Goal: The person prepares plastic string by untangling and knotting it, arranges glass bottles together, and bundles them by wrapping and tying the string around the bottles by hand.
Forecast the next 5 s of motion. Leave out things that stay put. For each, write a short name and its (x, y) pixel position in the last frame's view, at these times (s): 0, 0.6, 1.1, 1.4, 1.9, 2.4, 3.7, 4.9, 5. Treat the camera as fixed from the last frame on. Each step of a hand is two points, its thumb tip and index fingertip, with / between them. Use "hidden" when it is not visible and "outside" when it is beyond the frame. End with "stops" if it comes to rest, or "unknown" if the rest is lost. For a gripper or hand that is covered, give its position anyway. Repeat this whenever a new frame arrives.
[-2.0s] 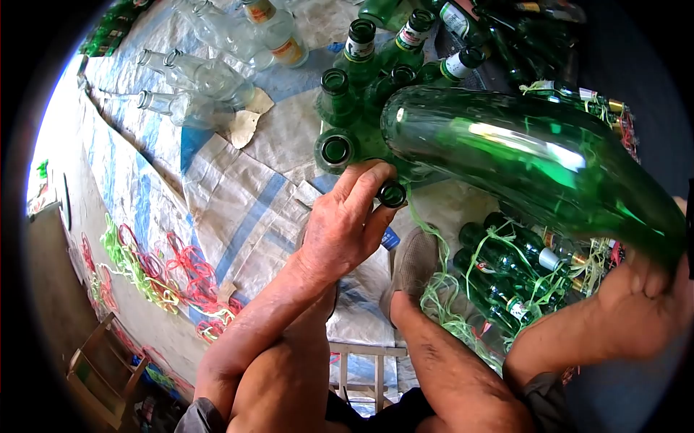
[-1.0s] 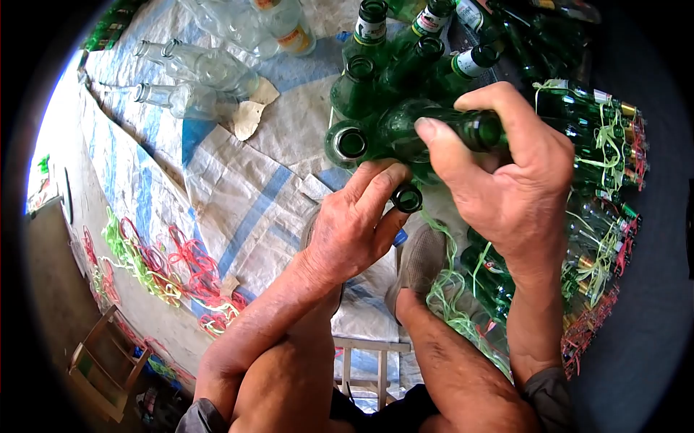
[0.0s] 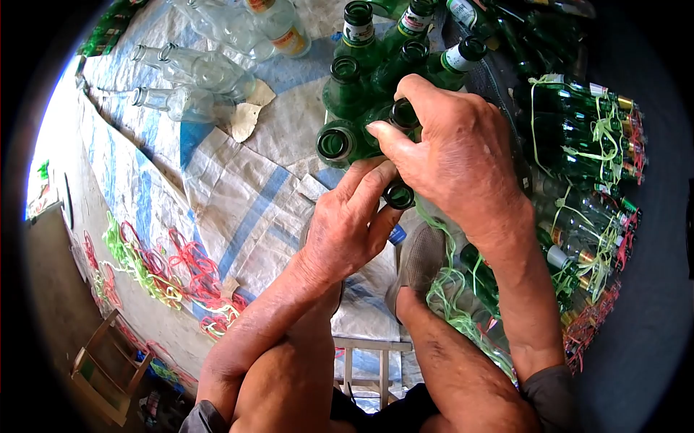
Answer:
green glass bottle: (386, 117) (390, 120) (398, 125) stops
light green plastic string: (447, 240) (447, 240) (447, 240) (447, 240) (415, 205) (438, 204) (468, 275) (468, 227) (467, 228)
left hand: (393, 208)/(398, 162) (395, 206)/(398, 166) (396, 203)/(399, 169) (395, 203)/(401, 169) (388, 209)/(391, 172) (409, 251)/(419, 228) (456, 191)/(452, 147) (448, 187)/(457, 154) (447, 184)/(458, 154)
right hand: (385, 126)/(413, 110) (391, 131)/(421, 119) (424, 150)/(428, 112) (486, 211)/(489, 197) (412, 217)/(416, 219) (444, 214)/(448, 223) (473, 187)/(482, 190) (486, 167)/(491, 180) (487, 177)/(489, 188)

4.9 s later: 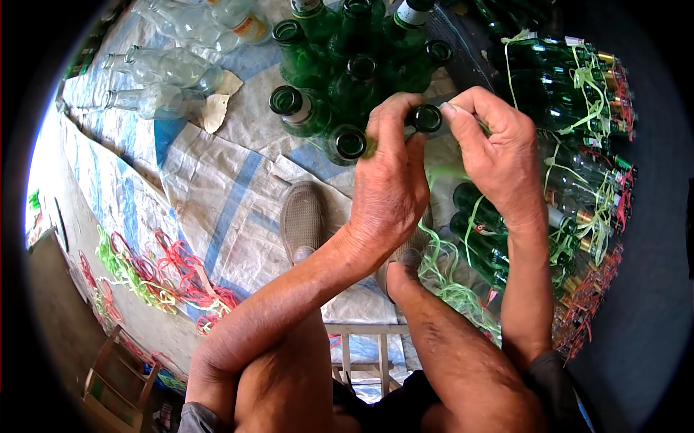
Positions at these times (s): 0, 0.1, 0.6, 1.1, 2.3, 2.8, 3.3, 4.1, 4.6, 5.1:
light green plastic string: (439, 173) (439, 175) (435, 183) (438, 143) (488, 229) (501, 220) (446, 112) (292, 13) (269, 21) (277, 30)
left hand: (413, 136)/(416, 97) (412, 133)/(417, 98) (412, 137)/(414, 89) (412, 192)/(457, 170) (396, 211)/(410, 197) (381, 224)/(385, 208) (320, 213)/(334, 210) (246, 158)/(264, 153) (245, 127)/(260, 125) (253, 106)/(271, 110)
right hand: (451, 107)/(459, 122) (454, 118)/(458, 130) (444, 139)/(448, 141) (441, 167)/(443, 168) (570, 258)/(569, 256) (622, 249)/(623, 244) (572, 79)/(550, 59) outside outside outside

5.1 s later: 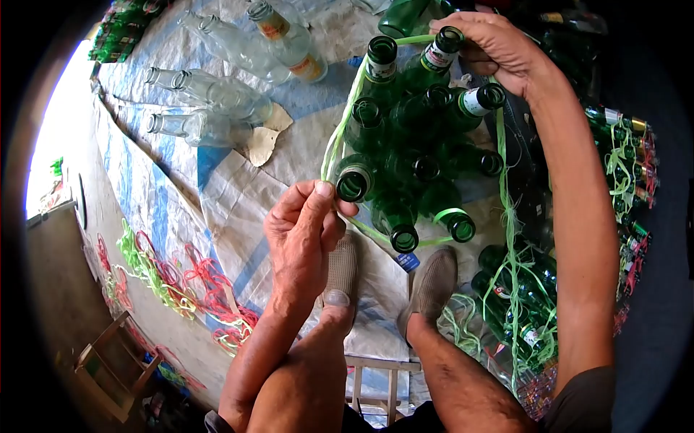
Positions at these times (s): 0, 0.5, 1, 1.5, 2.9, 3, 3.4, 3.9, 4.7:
light green plastic string: (349, 106) (355, 104) (342, 132) (504, 143) (494, 158) (495, 159) (486, 190) (472, 213) (471, 207)
left hand: (320, 185)/(337, 191) (332, 178)/(340, 180) (411, 281)/(418, 255) (436, 274)/(428, 214) (431, 230)/(438, 201) (431, 229)/(439, 200) (431, 230)/(440, 201) (429, 231)/(437, 202) (429, 237)/(434, 201)
right hand: (444, 25)/(436, 32) (493, 82)/(483, 87) (501, 143)/(494, 151) (509, 170)/(501, 173) (486, 201)/(483, 205) (484, 204)/(482, 207) (481, 224)/(484, 217) (459, 266)/(462, 256) (438, 280)/(436, 280)

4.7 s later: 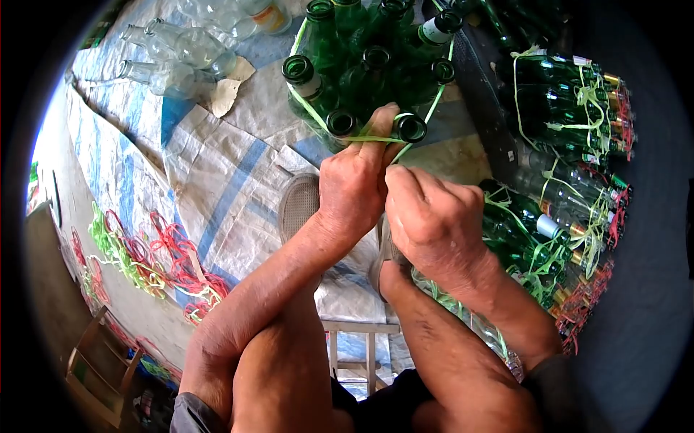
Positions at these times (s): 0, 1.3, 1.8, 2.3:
light green plastic string: (432, 108) (371, 136) (367, 136) (378, 136)
left hand: (390, 150)/(392, 108) (388, 144)/(384, 139) (392, 146)/(386, 118) (389, 139)/(390, 108)
right hand: (403, 189)/(400, 184) (404, 109)/(419, 104) (403, 99)/(428, 100) (432, 121)/(444, 128)

